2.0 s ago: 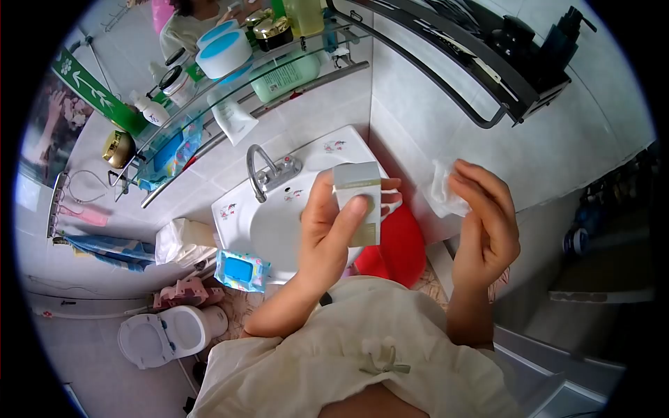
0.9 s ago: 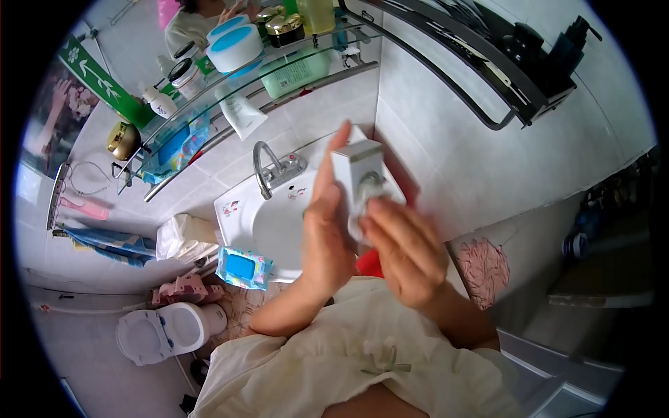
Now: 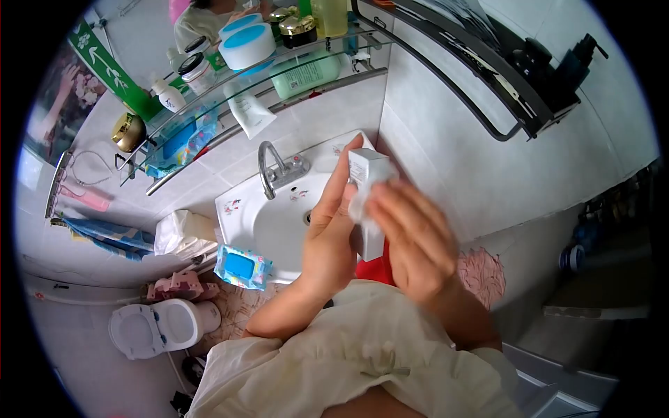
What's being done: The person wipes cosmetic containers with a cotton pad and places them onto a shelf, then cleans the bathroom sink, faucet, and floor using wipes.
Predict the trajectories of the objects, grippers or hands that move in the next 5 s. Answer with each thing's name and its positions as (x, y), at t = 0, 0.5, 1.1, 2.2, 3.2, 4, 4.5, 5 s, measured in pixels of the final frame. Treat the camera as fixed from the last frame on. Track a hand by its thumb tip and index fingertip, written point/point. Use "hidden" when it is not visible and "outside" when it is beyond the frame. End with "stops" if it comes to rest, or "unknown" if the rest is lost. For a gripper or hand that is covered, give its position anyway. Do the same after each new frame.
white and olive-gold cosmetic box: (370, 204) (374, 206) (373, 206) (384, 209) (392, 213) (386, 210) (361, 180) (374, 208)
crumpled white wet wipe: (368, 193) (366, 195) (381, 187) (402, 188) (396, 200) (417, 187) (411, 242) (420, 208)
left hand: (353, 192)/(351, 153) (351, 182)/(357, 146) (350, 181)/(353, 146) (363, 183)/(375, 148) (382, 192)/(386, 150) (374, 188)/(390, 155) (340, 147)/(369, 125) (404, 223)/(384, 156)
right hand: (386, 224)/(384, 200) (381, 209)/(376, 195) (395, 193)/(396, 174) (407, 204)/(416, 180) (414, 212)/(418, 192) (430, 203)/(424, 179) (427, 241)/(420, 223) (448, 206)/(444, 181)

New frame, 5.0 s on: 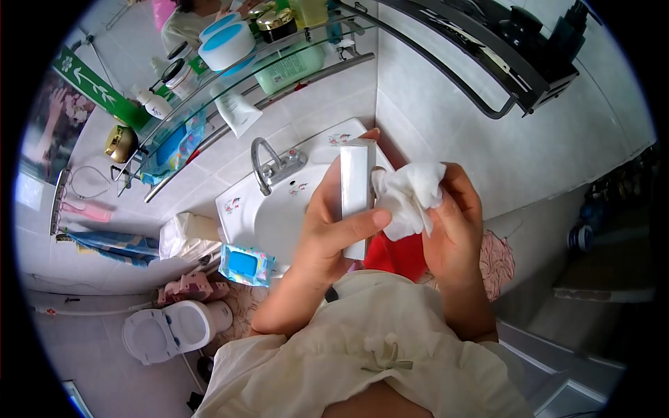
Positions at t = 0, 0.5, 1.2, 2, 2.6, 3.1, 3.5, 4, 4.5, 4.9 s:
white and olive-gold cosmetic box: (355, 199) (362, 189) (367, 214) (342, 180) (326, 180) (349, 226) (340, 213) (338, 212) (329, 201) (335, 203)
crumpled white wet wipe: (408, 195) (345, 229) (439, 160) (350, 236) (349, 234) (371, 204) (411, 188) (334, 220) (341, 257) (353, 240)
left hand: (385, 214)/(365, 143) (309, 170)/(381, 146) (327, 169)/(397, 153) (305, 140)/(363, 126) (271, 153)/(349, 124) (373, 224)/(377, 177) (329, 214)/(347, 184) (300, 177)/(345, 178) (292, 163)/(333, 191) (304, 178)/(346, 179)
right hand: (438, 192)/(432, 165) (377, 243)/(357, 233) (444, 176)/(442, 157) (365, 256)/(351, 243) (372, 242)/(358, 228) (384, 247)/(369, 227) (435, 199)/(425, 179) (371, 251)/(344, 226) (350, 276)/(341, 268) (349, 255)/(345, 230)

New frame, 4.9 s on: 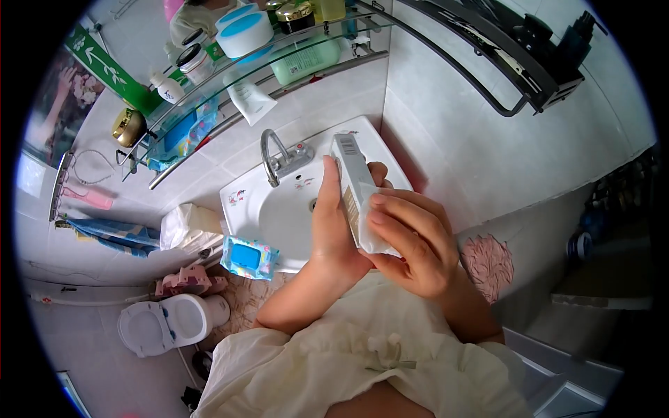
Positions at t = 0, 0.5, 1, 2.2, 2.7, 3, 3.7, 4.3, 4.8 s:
white and olive-gold cosmetic box: (358, 188) (408, 209) (388, 247) (387, 248) (369, 238) (389, 256) (373, 241) (362, 219) (336, 212)
crumpled white wet wipe: (376, 225) (455, 188) (411, 237) (406, 243) (417, 253) (379, 224) (370, 229) (351, 211) (401, 238)
left hand: (327, 163)/(369, 165) (359, 218)/(390, 198) (395, 262)/(410, 217) (393, 244)/(398, 222) (317, 207)/(393, 198) (340, 222)/(389, 212) (325, 202)/(390, 202) (310, 163)/(383, 163) (292, 166)/(366, 173)
right hand: (370, 241)/(372, 213) (430, 229)/(452, 173) (418, 232)/(411, 217) (414, 267)/(414, 252) (420, 269)/(437, 251) (399, 243)/(399, 223) (386, 241)/(384, 226) (384, 228)/(380, 214) (410, 248)/(417, 226)

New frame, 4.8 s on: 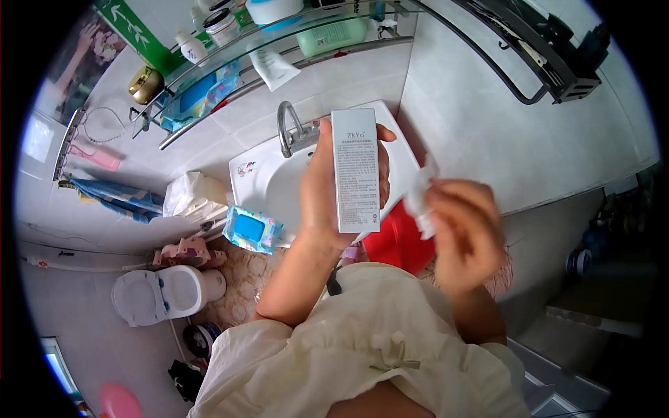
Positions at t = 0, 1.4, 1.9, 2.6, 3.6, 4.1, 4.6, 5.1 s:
white and olive-gold cosmetic box: (356, 171) (410, 158) (359, 4) outside outside stops
crumpled white wet wipe: (421, 202) (407, 180) (420, 193) (443, 195) (444, 190) (443, 190) (442, 194) (441, 198)
left hand: (317, 120)/(389, 136) (383, 109)/(435, 122) outside unknown
right hand: (430, 214)/(440, 189) (427, 196)/(419, 175) (428, 208)/(425, 197) (448, 208)/(448, 199) (451, 202)/(450, 193) (449, 203)/(450, 193) (449, 206)/(449, 198) (449, 210)/(449, 201)

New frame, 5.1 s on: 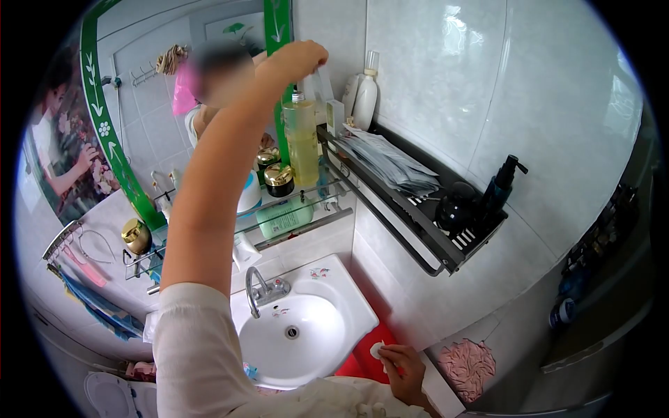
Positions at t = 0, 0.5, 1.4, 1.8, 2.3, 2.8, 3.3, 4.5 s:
crumpled white wet wipe: (377, 351) (398, 342) (361, 340) (392, 344) (373, 363) (350, 371) (354, 350) (328, 351)
white cosmetic box with printed text: (320, 86) (313, 199) (345, 355) (345, 361) (334, 354) (334, 358) (339, 364) (334, 374)
left hand: (310, 67)/(318, 63) (268, 166)/(284, 155) (351, 356)/(342, 341) (360, 361)/(344, 347) (343, 354)/(325, 343) (347, 360)/(326, 348) (352, 364)/(337, 352) (305, 337)/(336, 334)
right hand: (385, 358)/(384, 352) (403, 345)/(402, 337) (377, 349)/(372, 337) (403, 347)/(398, 338) (388, 371)/(377, 361) (360, 378)/(352, 372) (366, 368)/(363, 355) (349, 372)/(340, 359)

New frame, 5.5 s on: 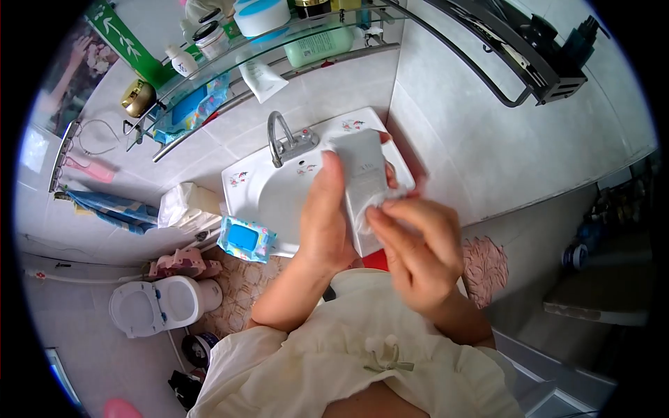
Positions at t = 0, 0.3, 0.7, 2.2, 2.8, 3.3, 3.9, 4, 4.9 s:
crumpled white wet wipe: (376, 207) (375, 196) (383, 176) (358, 197) (379, 226) (373, 155) (382, 203) (428, 167) (517, 279)
white cosmetic box with printed text: (366, 191) (377, 189) (379, 186) (349, 162) (351, 163) (377, 188) (369, 163) (418, 201) (512, 231)
left hand: (317, 151)/(386, 138) (327, 134)/(395, 131) (336, 128)/(399, 126) (305, 126)/(370, 113) (299, 117)/(361, 100) (343, 131)/(378, 116) (344, 129)/(372, 114) (394, 143)/(415, 130) (500, 191)/(526, 202)
right hand: (389, 233)/(382, 209) (390, 210)/(387, 197) (398, 192)/(398, 177) (371, 234)/(362, 213) (410, 240)/(395, 226) (397, 195)/(391, 173) (395, 230)/(395, 210) (433, 208)/(445, 181) (507, 296)/(525, 288)

